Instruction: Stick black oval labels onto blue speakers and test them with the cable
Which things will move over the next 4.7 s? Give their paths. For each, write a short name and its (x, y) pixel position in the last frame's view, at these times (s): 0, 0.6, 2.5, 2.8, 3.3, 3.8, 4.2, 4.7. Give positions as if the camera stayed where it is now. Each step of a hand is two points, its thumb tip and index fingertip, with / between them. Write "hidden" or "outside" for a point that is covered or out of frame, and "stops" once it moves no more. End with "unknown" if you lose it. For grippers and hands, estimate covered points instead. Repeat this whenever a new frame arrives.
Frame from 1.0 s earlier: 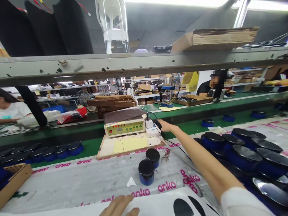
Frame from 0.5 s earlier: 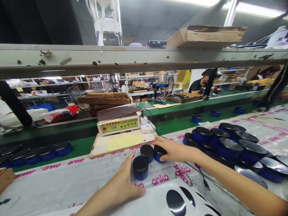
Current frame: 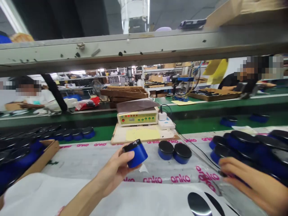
blue speaker with black top: (135, 154) (132, 167) (145, 181) (143, 179) (142, 176) (139, 166) (136, 164) (118, 151)
black test cable: (202, 153) (176, 138) (178, 139) (179, 139) (179, 139) (180, 141) (177, 139) (191, 145)
left hand: (134, 151)/(135, 143) (125, 154)/(136, 151) (149, 205)/(150, 199) (151, 199)/(144, 194) (145, 195)/(150, 192) (133, 172)/(140, 170) (145, 180)/(138, 146) (148, 155)/(143, 135)
right hand: (216, 168)/(212, 163) (156, 167)/(148, 158) (148, 180)/(143, 157) (148, 181)/(143, 158) (148, 180)/(141, 156) (146, 173)/(146, 177) (147, 169)/(149, 179) (188, 152)/(183, 151)

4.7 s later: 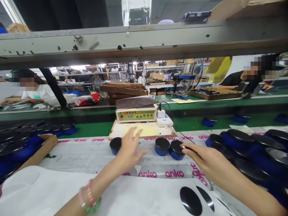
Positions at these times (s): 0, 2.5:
black test cable: (188, 142) (206, 152)
left hand: (145, 150)/(141, 131) (185, 158)/(175, 136)
right hand: (184, 148)/(180, 147) (225, 186)/(216, 173)

